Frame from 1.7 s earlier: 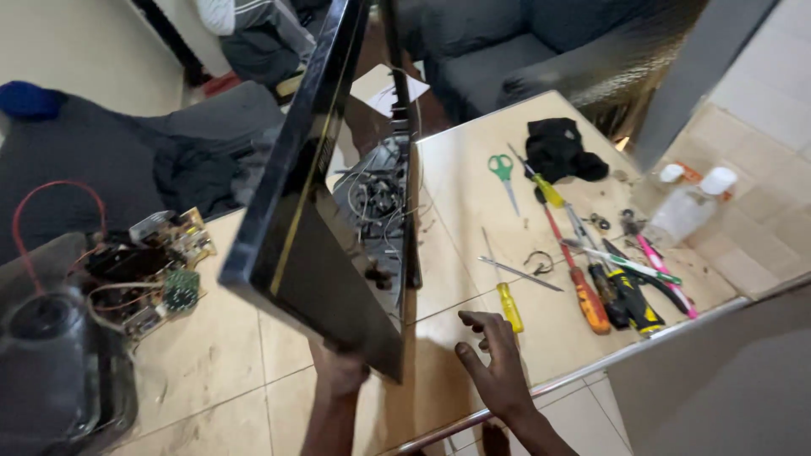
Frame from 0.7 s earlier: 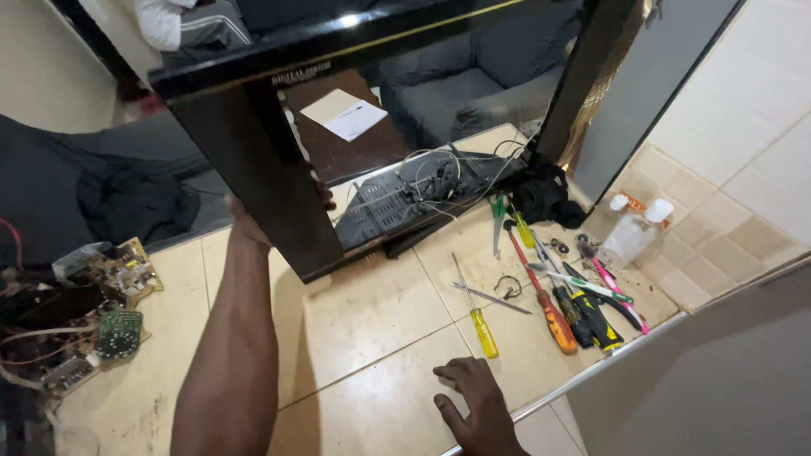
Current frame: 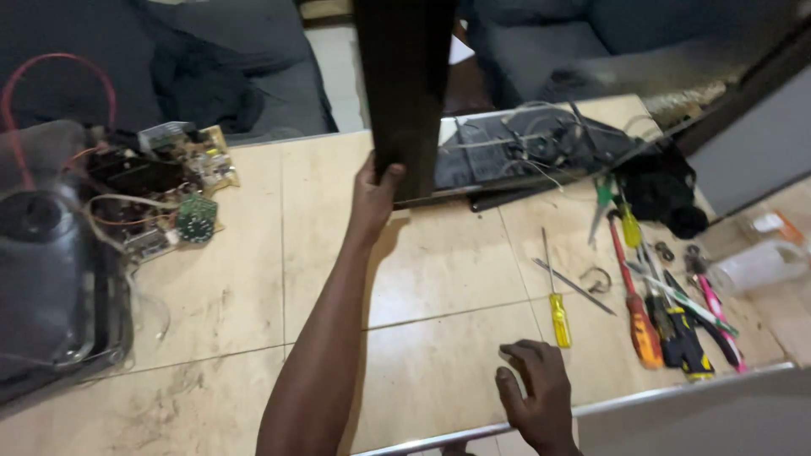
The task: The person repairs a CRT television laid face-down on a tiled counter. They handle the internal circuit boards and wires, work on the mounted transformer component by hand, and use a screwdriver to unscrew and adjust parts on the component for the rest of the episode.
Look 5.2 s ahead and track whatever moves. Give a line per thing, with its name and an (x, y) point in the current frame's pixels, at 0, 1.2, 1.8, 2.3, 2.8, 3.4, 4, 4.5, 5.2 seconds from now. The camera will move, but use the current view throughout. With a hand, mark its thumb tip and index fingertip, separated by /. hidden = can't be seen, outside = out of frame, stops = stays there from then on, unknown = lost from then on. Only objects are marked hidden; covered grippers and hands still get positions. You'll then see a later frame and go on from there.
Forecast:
black TV front frame: (469, 108) hidden hidden hidden (376, 190) stops
grey CRT picture tube: (53, 266) (53, 266) (53, 266) (53, 266) (53, 266) outside outside outside outside
main circuit board with wires: (158, 190) (158, 190) (158, 190) (158, 190) (158, 190) (158, 190) (158, 190) (149, 172) (191, 182)
left hand: (401, 165)/(400, 152) (102, 455)/(89, 429) outside (39, 455)/(4, 447) outside outside outside outside outside
right hand: (502, 374)/(505, 352) (344, 309)/(339, 291) unknown

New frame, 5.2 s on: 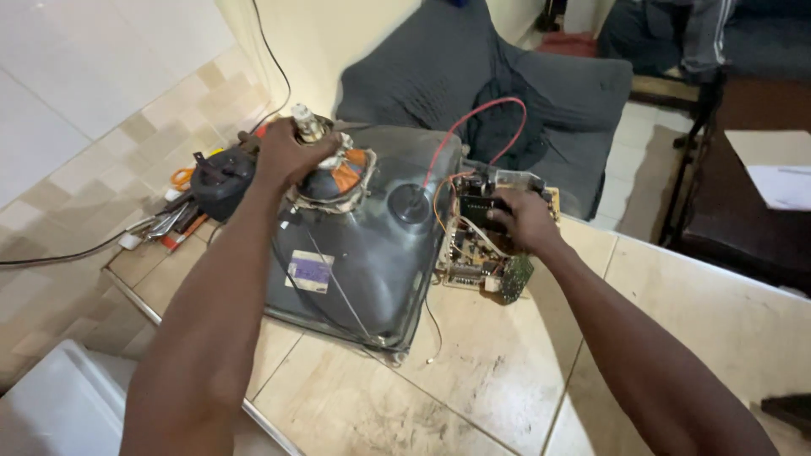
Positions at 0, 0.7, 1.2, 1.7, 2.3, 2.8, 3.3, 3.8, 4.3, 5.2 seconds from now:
grey CRT picture tube: (348, 228) (338, 222) (317, 274) (317, 274) (344, 225) (362, 222) (380, 241) (388, 269) (407, 320) (431, 361)
main circuit board with wires: (497, 231) (521, 283) (561, 378) (608, 365) stops
small green neck board: (513, 279) (537, 349) outside hidden hidden hidden hidden hidden hidden outside
left hand: (335, 142)/(323, 136) (328, 151)/(298, 117) (262, 390)/(237, 364) (224, 315)/(207, 310) (188, 296)/(211, 277) (231, 274)/(209, 271) (234, 275)/(208, 278) (229, 285)/(214, 280) (223, 321)/(212, 306) (262, 303)/(264, 280)
right hand: (489, 216)/(490, 200) (518, 265)/(521, 255) (557, 389)/(556, 368) unknown

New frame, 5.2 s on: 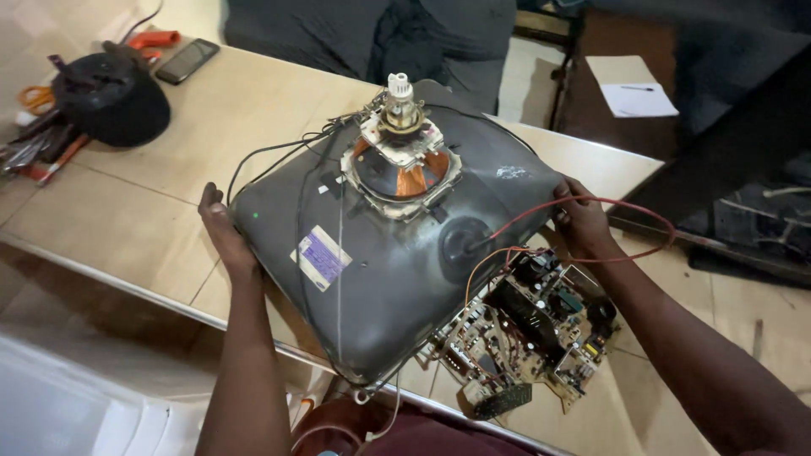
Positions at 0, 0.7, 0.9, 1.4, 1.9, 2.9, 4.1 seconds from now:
grey CRT picture tube: (390, 228) (432, 248) (426, 251) (433, 245) stops
main circuit board with wires: (532, 329) (532, 329) (532, 329) (562, 418) (563, 422) (550, 412) (548, 414)
small green neck board: (502, 402) (502, 402) (502, 402) outside outside (445, 442) (372, 339)
left hand: (212, 201)/(206, 182) (276, 182)/(277, 162) (281, 175)/(285, 158) (262, 278)/(260, 229) outside/(372, 429) outside/(456, 430) (441, 377)/(481, 387)
right hand: (556, 183)/(553, 174) (619, 270)/(619, 253) (618, 295)/(623, 273) (668, 449)/(681, 408) (672, 449)/(672, 409) outside/(688, 432) outside/(688, 432)

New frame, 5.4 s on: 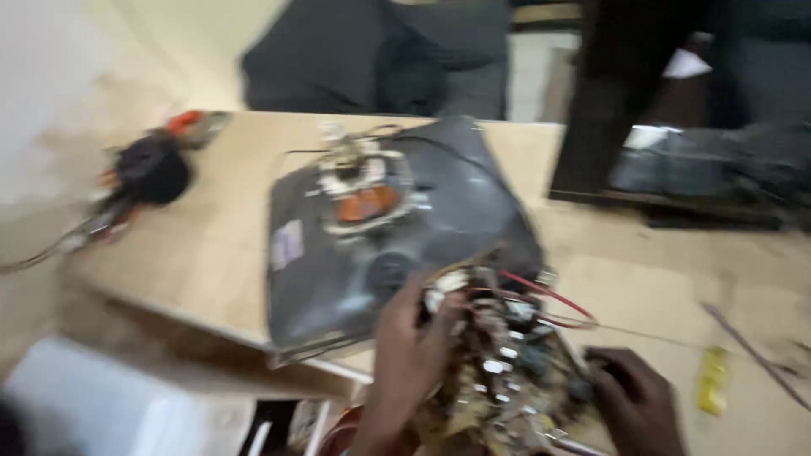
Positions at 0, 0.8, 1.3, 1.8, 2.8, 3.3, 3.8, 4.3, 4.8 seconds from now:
main circuit board with wires: (507, 374) (525, 377) (525, 355) (500, 365) (480, 341) stops
small green neck board: (459, 281) (503, 361) (649, 375) hidden hidden hidden hidden hidden hidden
left hand: (453, 296)/(451, 276) (488, 348)/(481, 323) (614, 401)/(613, 359) unknown
right hand: (597, 379)/(587, 359) (635, 386)/(619, 368) (663, 399)/(634, 366) (613, 353)/(599, 339) (379, 159)/(380, 148) (364, 177)/(387, 153) (377, 167)/(381, 138) (381, 144)/(373, 121) (372, 140)/(364, 127)

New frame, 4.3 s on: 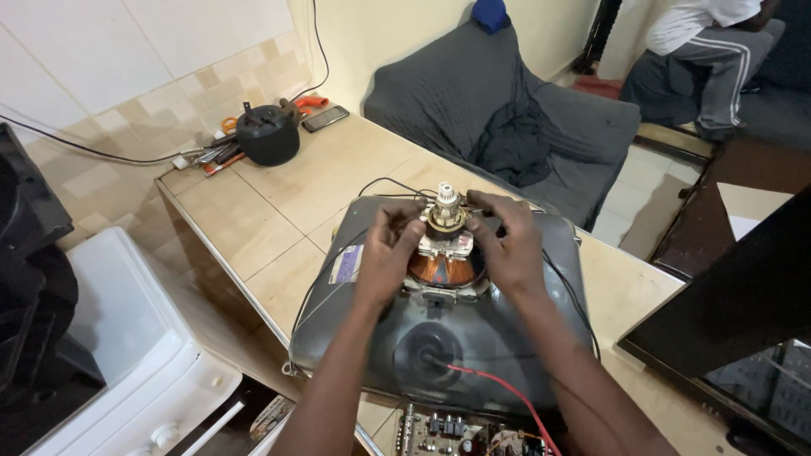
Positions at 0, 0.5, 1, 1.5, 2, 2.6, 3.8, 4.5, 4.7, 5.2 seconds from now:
left hand: (430, 227)/(421, 217) (449, 234)/(430, 199) (459, 237)/(433, 211) (452, 231)/(431, 211) (447, 235)/(432, 208) (447, 233)/(433, 213) (440, 229)/(428, 203) (441, 230)/(429, 209) stops
right hand: (467, 218)/(470, 193) (459, 207)/(457, 192) (468, 207)/(450, 199) (469, 215)/(468, 209) (468, 234)/(470, 219) (472, 224)/(473, 220) (459, 231)/(468, 219) (490, 226)/(480, 214) (468, 233)/(471, 223) (464, 231)/(473, 223)

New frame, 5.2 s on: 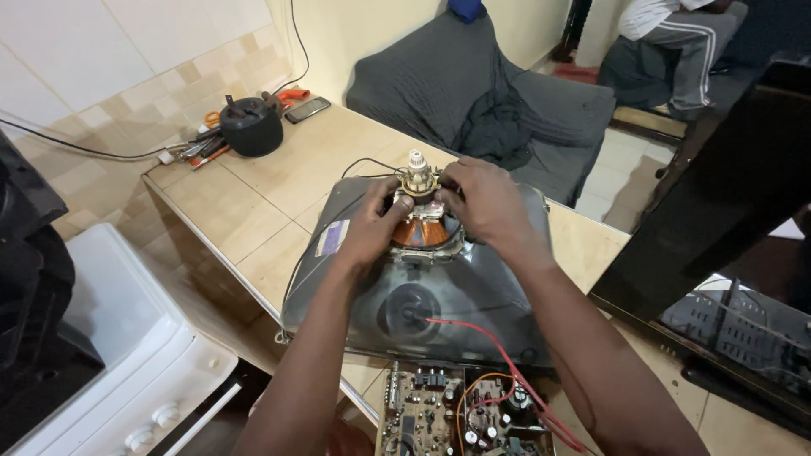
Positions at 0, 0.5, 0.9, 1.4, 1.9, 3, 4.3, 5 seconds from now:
left hand: (413, 201)/(406, 180) (410, 194)/(403, 172) (415, 196)/(401, 176) (426, 196)/(407, 164) (421, 195)/(412, 169) (395, 185)/(396, 184) (399, 184)/(399, 180) (419, 198)/(398, 180)

